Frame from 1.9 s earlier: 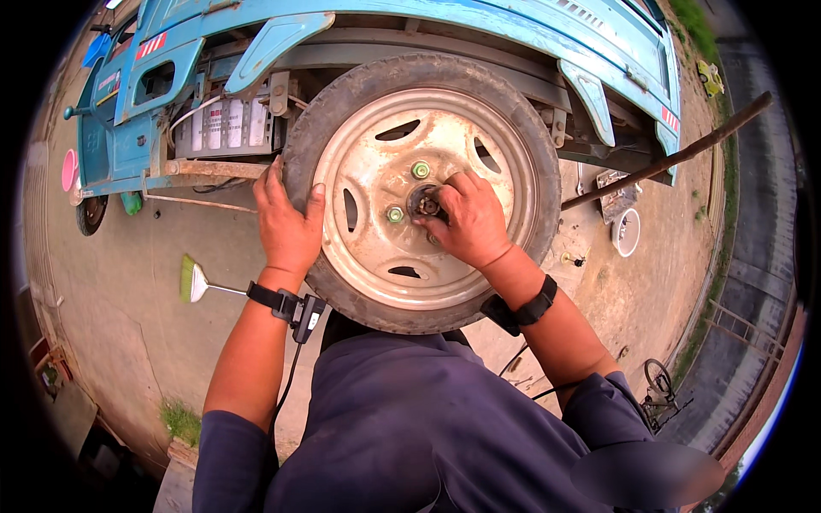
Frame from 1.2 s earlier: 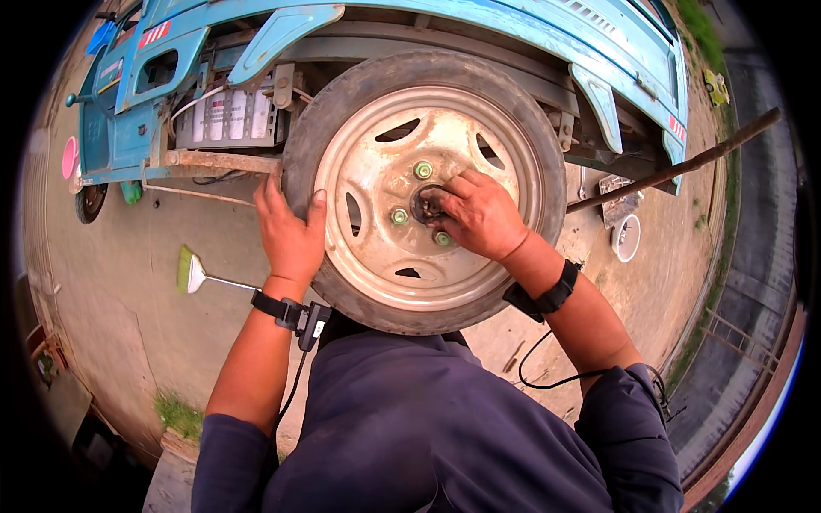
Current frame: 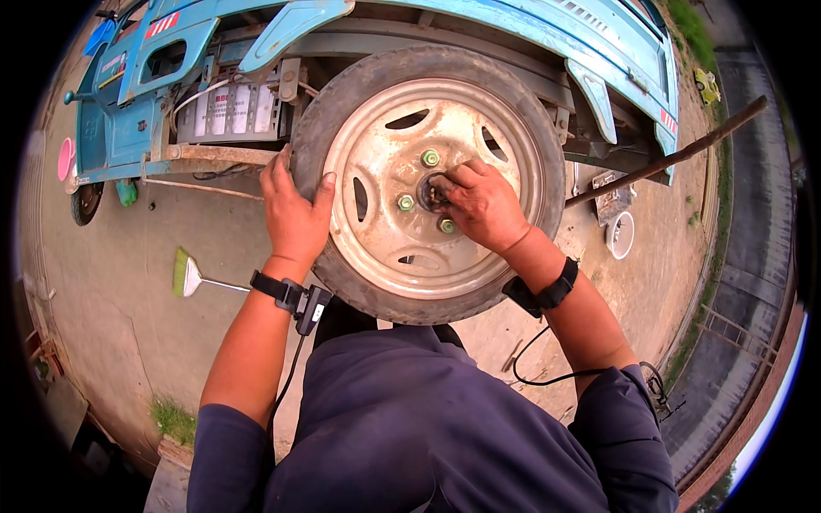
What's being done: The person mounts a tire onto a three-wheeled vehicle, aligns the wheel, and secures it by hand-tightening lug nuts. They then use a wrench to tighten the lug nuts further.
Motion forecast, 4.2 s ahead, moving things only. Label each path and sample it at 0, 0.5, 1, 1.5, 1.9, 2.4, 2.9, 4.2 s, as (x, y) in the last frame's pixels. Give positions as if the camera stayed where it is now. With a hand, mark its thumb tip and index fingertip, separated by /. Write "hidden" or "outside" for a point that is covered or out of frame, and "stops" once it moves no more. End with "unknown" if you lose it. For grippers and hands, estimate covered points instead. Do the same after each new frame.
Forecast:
left hand: (331, 178)/(285, 148) (328, 164)/(283, 135) (275, 283)/(253, 271) (363, 367)/(337, 352) (387, 377)/(364, 359) (408, 396)/(392, 378) (457, 408)/(443, 392) (435, 443)/(415, 439)
right hand: (448, 210)/(435, 183) (435, 205)/(446, 186) (529, 235)/(541, 210) (529, 317)/(534, 302) (523, 373)/(523, 366) (503, 410)/(503, 403) (517, 413)/(515, 407) (562, 365)/(560, 359)

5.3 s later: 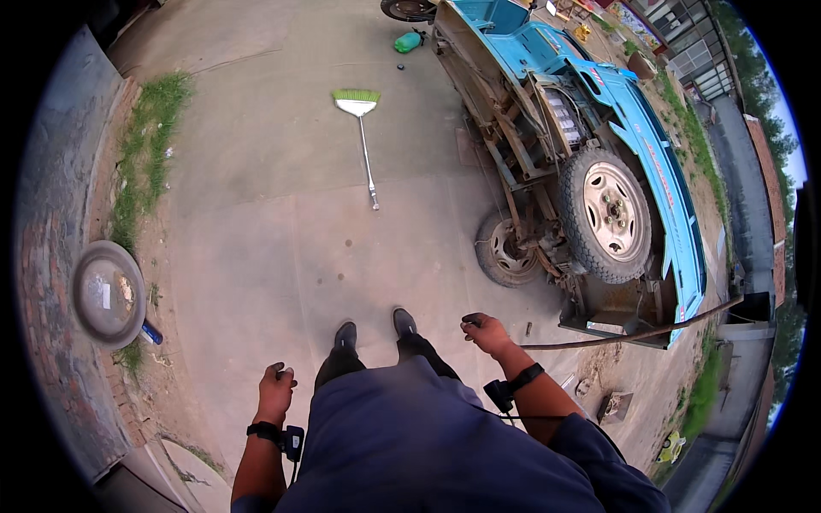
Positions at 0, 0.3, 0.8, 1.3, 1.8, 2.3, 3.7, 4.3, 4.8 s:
left hand: (292, 366)/(286, 362) (330, 402)/(322, 402) (368, 448)/(367, 448) (410, 461)/(412, 459) (397, 468)/(396, 464) (281, 401)/(277, 397) (349, 91)/(343, 95) (378, 131)/(375, 129) (407, 176)/(406, 170)
right hand: (465, 325)/(467, 322) (485, 299)/(483, 297) (425, 281)/(426, 278) (340, 315)/(339, 308) (354, 318)/(354, 307) (472, 292)/(473, 290) (448, 227)/(447, 238) (377, 328)/(375, 330) (338, 370)/(335, 370)

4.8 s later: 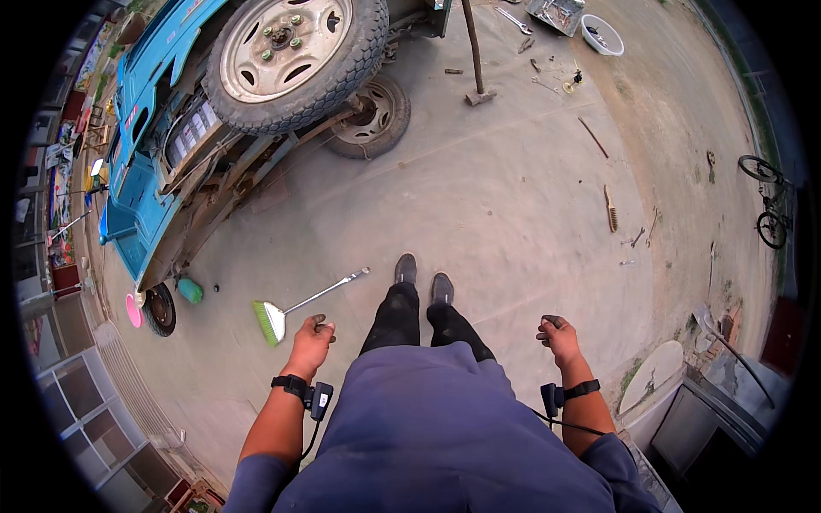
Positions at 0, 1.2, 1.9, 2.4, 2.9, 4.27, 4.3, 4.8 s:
left hand: (332, 324)/(325, 317) (322, 260)/(317, 252) (314, 144)/(301, 101) (323, 143)/(309, 107) (433, 279)/(425, 252) (569, 112)/(552, 106) (572, 108)/(555, 103) (613, 89)/(599, 87)
right hand: (543, 321)/(542, 319) (519, 330)/(518, 326) (517, 333)/(516, 329) (515, 351)/(512, 349) (565, 359)/(574, 353) (652, 237)/(649, 244) (652, 233)/(650, 239) (675, 226)/(670, 234)

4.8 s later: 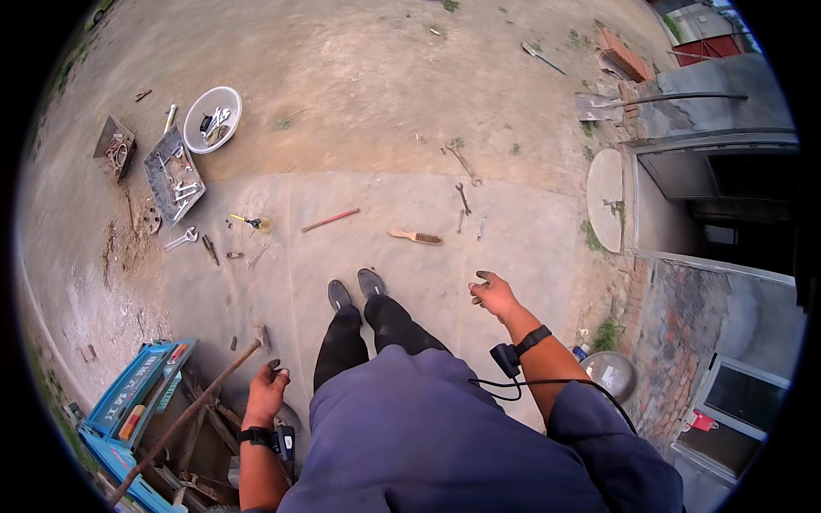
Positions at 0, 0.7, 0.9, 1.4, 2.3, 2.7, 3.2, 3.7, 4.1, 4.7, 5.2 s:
large open-ended wrench: (463, 164) (463, 164) (463, 164) (462, 163) (483, 202) (407, 333) (387, 477) outside outside outside outside
left hand: (284, 372)/(278, 362) (330, 354)/(326, 354) (331, 355)/(329, 357) (327, 337)/(323, 341) (387, 284)/(372, 260) (395, 351)/(377, 350) (405, 464)/(412, 463) outside outside outside outside
right hand: (471, 282)/(477, 272) (501, 199)/(504, 199) (494, 194)/(499, 191) (472, 187)/(481, 183) (502, 228)/(510, 228) (443, 301)/(443, 289) (414, 389)/(401, 379) (360, 508)/(346, 501) (297, 508)/(285, 501) (233, 510)/(210, 497) (228, 506)/(204, 498)

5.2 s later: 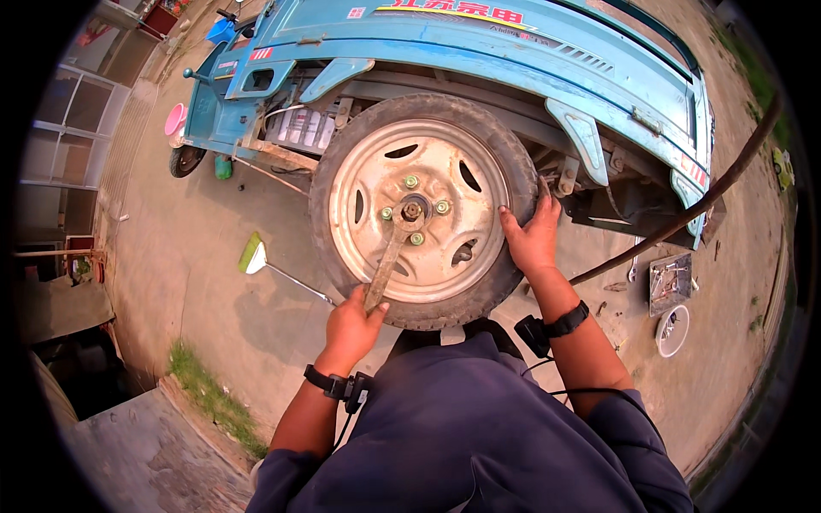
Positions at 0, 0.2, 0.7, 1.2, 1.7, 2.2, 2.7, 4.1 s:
large open-ended wrench: (385, 269) (375, 264) (355, 201) (338, 237) (374, 272) (384, 274) (350, 238) (393, 278)
left hand: (383, 305)/(369, 289) (366, 295)/(355, 277) (320, 207)/(322, 193) (316, 263)/(305, 249) (376, 310)/(363, 310) (388, 309)/(373, 310) (327, 261)/(317, 249) (402, 320)/(392, 321)

